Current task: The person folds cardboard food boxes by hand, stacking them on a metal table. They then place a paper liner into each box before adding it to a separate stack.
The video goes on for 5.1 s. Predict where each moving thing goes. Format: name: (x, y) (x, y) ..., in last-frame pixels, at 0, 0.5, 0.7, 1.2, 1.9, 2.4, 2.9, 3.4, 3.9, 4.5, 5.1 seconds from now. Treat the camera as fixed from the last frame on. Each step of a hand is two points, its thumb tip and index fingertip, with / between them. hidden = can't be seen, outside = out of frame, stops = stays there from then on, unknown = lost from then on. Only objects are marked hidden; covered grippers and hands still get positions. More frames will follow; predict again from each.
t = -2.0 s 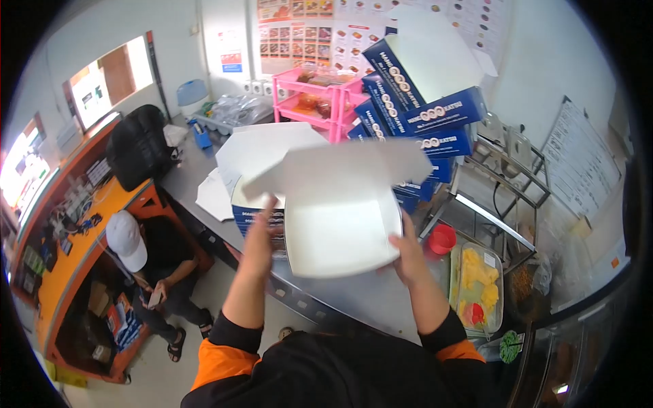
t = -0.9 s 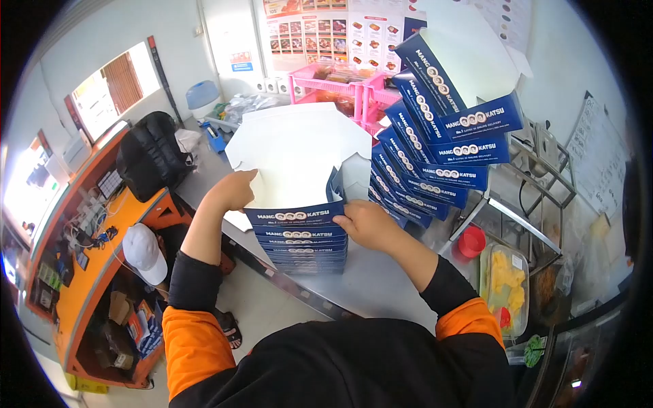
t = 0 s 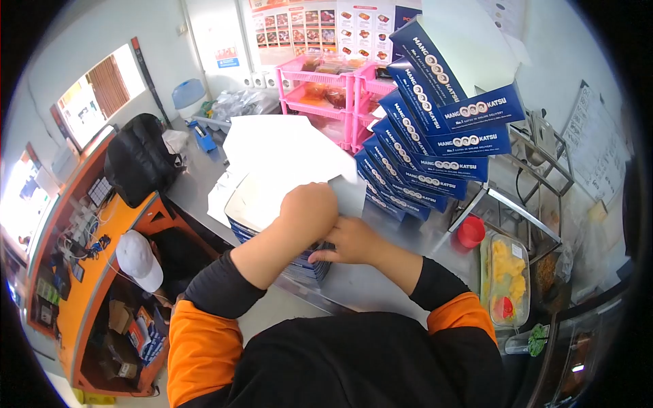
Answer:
blue and white food box: (276, 184) (281, 190) (310, 196) (313, 202) (320, 200) (307, 251) (307, 251) (307, 251) (307, 251) hidden hidden
blue and white food box: (454, 53) (454, 53) (454, 53) (454, 53) (454, 53) (331, 39) (337, 149) (303, 188) (303, 193) (303, 204) (304, 216)
stack of nested blue food boxes: (301, 263) (307, 264) (301, 261) (311, 251) (317, 248) (316, 267) (316, 267) (316, 267) (316, 267) (306, 261) (310, 268)
left hand: (327, 208)/(316, 202) (335, 210)/(324, 209) (312, 189)/(305, 182) (271, 229)/(278, 217) (271, 228)/(280, 223) (242, 184)/(213, 133) (275, 187)/(268, 144) (248, 202)/(252, 191) (244, 205)/(250, 194) (252, 228)/(263, 224) (258, 248)/(265, 238)
right hand: (314, 263)/(316, 238) (325, 244)/(327, 214) (347, 225)/(350, 206) (361, 220)/(362, 217) (394, 167)/(401, 132) (366, 101)/(347, 95) (398, 170)/(389, 156) (356, 226)/(355, 199) (351, 240)/(361, 231) (350, 214)/(357, 217) (359, 234)/(355, 231)

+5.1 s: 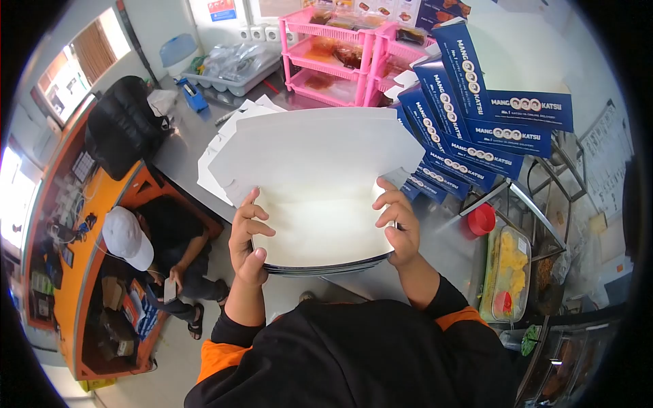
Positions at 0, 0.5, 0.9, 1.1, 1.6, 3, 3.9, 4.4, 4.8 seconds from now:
blue and white food box: (321, 209) (355, 225) (355, 225) (355, 225) (355, 225) hidden hidden hidden hidden
blue and white food box: (522, 82) (522, 82) (551, 69) (573, 57) (381, 158) (306, 202) (318, 218) (318, 218) hidden
blue and white food box: (465, 73) (465, 73) (465, 73) (465, 73) (465, 73) (465, 73) (507, 63) (361, 157) (296, 173)
stack of nested blue food boxes: (324, 269) (326, 273) (326, 273) (326, 273) (326, 273) (315, 284) (317, 294) stops
left hand: (264, 251)/(271, 234) (245, 288)/(251, 229) (289, 345)/(275, 278) (383, 343)/(330, 121) (303, 183)/(270, 116) (233, 212)/(237, 190) (190, 210)/(191, 176) (249, 165)/(228, 101) (237, 183)/(226, 164)
right hand: (386, 233)/(381, 227) (522, 140)/(543, 116) (586, 105)/(583, 100) (614, 155)/(617, 136) (490, 228)/(466, 163) (364, 234)/(349, 212) (483, 65)/(481, 57) (445, 238)/(511, 154) (406, 214)/(383, 188)

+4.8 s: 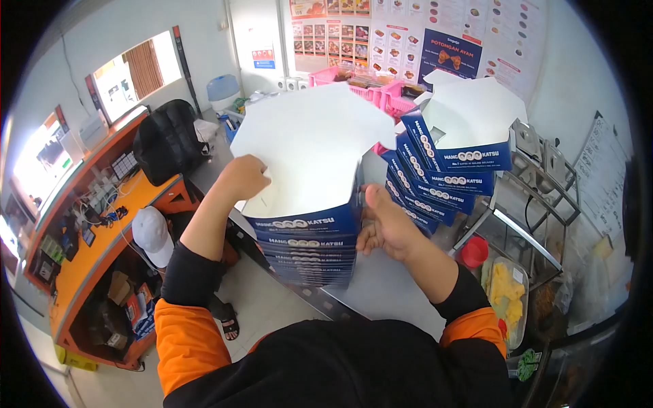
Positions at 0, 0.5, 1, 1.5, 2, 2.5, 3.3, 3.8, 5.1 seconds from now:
blue and white food box: (306, 178) (301, 179) (303, 192) (299, 199) (325, 181) (329, 175) (329, 175) hidden hidden
blue and white food box: (471, 128) (471, 128) (471, 128) (471, 128) (471, 128) (492, 91) (331, 159) (318, 163) (320, 173)
stack of nested blue food boxes: (309, 261) (309, 261) (304, 258) (297, 258) (328, 243) (330, 245) (330, 245) (330, 245) (319, 251)
left hand: (266, 182)/(260, 172) (248, 186)/(254, 172) (252, 190)/(253, 189) (255, 194)/(257, 196) (280, 213)/(285, 210) (290, 196)/(273, 159) (285, 184)/(280, 159) (260, 176)/(262, 174) (360, 184)/(348, 169)
right hand: (364, 189)/(363, 191) (344, 235)/(348, 227) (334, 221)/(340, 205) (335, 226)/(334, 218) (368, 195)/(370, 182) (497, 132)/(500, 127) (386, 174)/(376, 169) (364, 206)/(368, 205) (360, 233)/(368, 206)

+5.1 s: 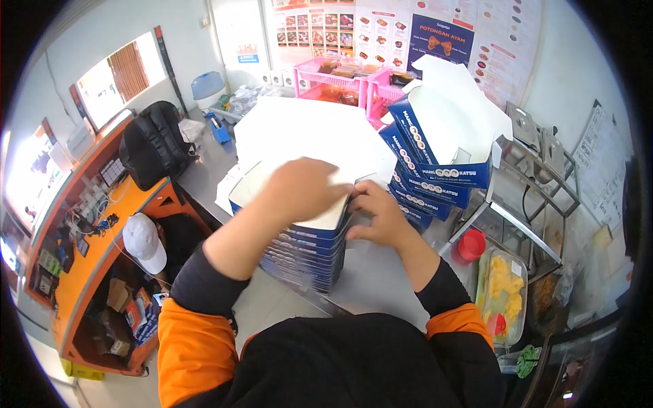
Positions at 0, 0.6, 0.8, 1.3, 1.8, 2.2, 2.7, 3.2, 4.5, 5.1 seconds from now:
blue and white food box: (296, 178) (299, 181) (298, 185) (309, 185) (311, 241) (311, 241) (311, 241) hidden hidden hidden
blue and white food box: (449, 122) (449, 122) (449, 122) (449, 122) (447, 102) (334, 157) (317, 149) (297, 172) (294, 190) (307, 168)
stack of nested blue food boxes: (301, 259) (306, 256) (306, 256) (309, 260) (312, 266) (312, 266) (312, 266) (312, 266) (296, 258) (305, 243)
left hand: (341, 186)/(329, 170) (248, 228)/(259, 215) (250, 235)/(259, 221) (259, 238)/(262, 216) (241, 240)/(241, 197) (260, 160)/(251, 124) (257, 169)/(267, 169) (234, 181)/(242, 178) (233, 224)/(256, 212) (251, 215)/(259, 187)
right hand: (344, 239)/(352, 208) (356, 215)/(355, 209) (357, 223)/(353, 214) (435, 163)/(449, 136) (423, 129)/(425, 129) (384, 222)/(373, 206) (384, 181)/(380, 167) (348, 225)/(358, 224) (351, 211)/(335, 196) (432, 166)/(443, 137)

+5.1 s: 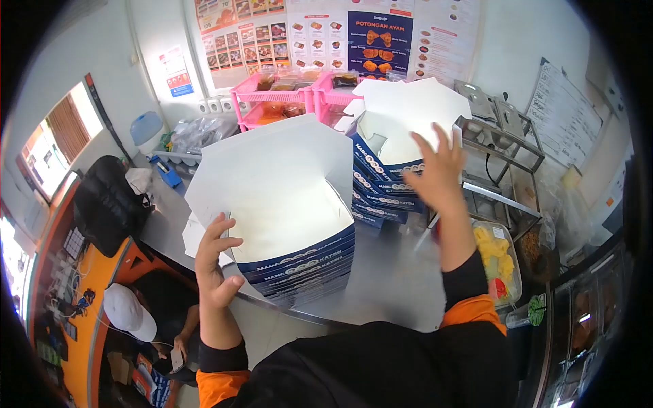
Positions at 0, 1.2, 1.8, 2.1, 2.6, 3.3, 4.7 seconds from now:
blue and white food box: (408, 128) (265, 173) (268, 200) (269, 203) (275, 210) (282, 220) hidden
blue and white food box: (367, 170) (367, 170) (367, 170) (367, 170) (367, 170) (359, 126) (252, 202)
stack of nested blue food boxes: (304, 277) (304, 277) (304, 277) (304, 277) (296, 286) (305, 294) (305, 294)
left hand: (243, 278)/(238, 242) (227, 223)/(212, 212) (210, 227)/(207, 214) (206, 230)/(209, 223) (213, 234)/(215, 228) (248, 213)/(217, 152) (187, 218)/(194, 204)
right hand: (407, 169)/(414, 138) (344, 202)/(335, 178) (346, 233)/(346, 220) (327, 207)/(314, 206) (336, 220)/(326, 218) (388, 187)/(377, 181) (327, 262)/(330, 246)

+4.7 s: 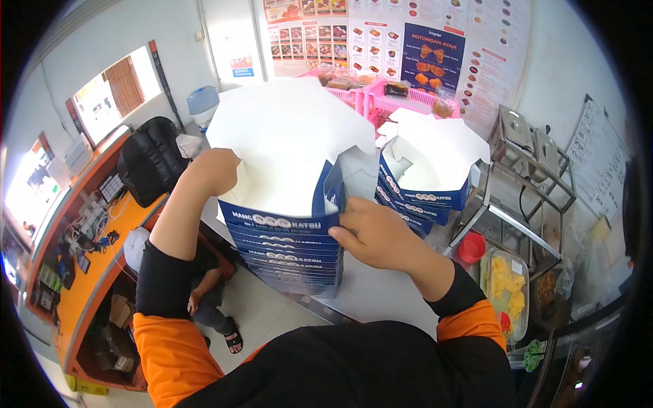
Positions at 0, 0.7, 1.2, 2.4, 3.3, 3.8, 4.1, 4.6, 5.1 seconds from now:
blue and white food box: (286, 173) (283, 185) (280, 189) (301, 168) (308, 202) (308, 202) (308, 202) hidden hidden
blue and white food box: (434, 161) (434, 161) (434, 161) (434, 161) (436, 164) (352, 139) (319, 126) (294, 153) (288, 163)
stack of nested blue food boxes: (291, 261) (284, 253) (291, 255) (309, 232) (312, 243) stops
left hand: (226, 176)/(235, 167) (234, 189)/(237, 187) (249, 247)/(246, 239) (281, 227)/(259, 210) (248, 222)/(237, 186) (293, 137)/(263, 107) (264, 149)/(261, 113) (229, 167)/(238, 163) (232, 169)/(240, 158)
right hand: (335, 234)/(342, 224) (318, 214)/(339, 216) (337, 226)/(349, 223) (359, 205)/(368, 197) (444, 204)/(450, 196) (400, 199)/(403, 193) (381, 158)/(399, 118) (357, 190)/(356, 181) (341, 222)/(351, 205)

